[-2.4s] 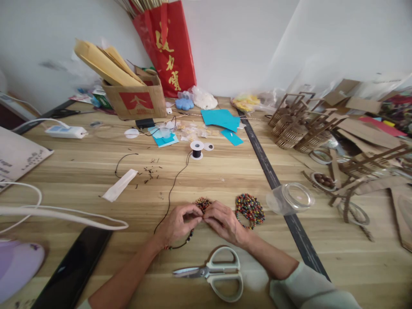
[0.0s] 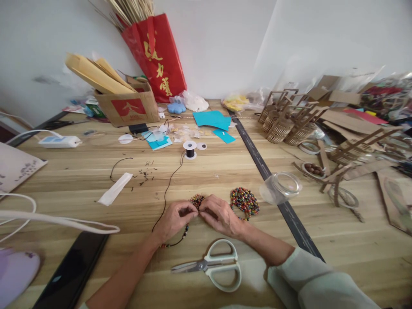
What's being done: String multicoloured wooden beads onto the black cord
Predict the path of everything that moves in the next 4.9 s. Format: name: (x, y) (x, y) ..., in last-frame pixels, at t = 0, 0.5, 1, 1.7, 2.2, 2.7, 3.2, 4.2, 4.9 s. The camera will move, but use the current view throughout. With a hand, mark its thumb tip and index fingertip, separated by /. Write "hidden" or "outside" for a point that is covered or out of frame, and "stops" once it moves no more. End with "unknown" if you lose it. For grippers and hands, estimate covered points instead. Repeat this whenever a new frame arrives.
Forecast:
right hand: (202, 212)/(200, 213) (211, 207)/(210, 210) (208, 209)/(208, 211) (204, 212)/(203, 214) (204, 213)/(201, 215) stops

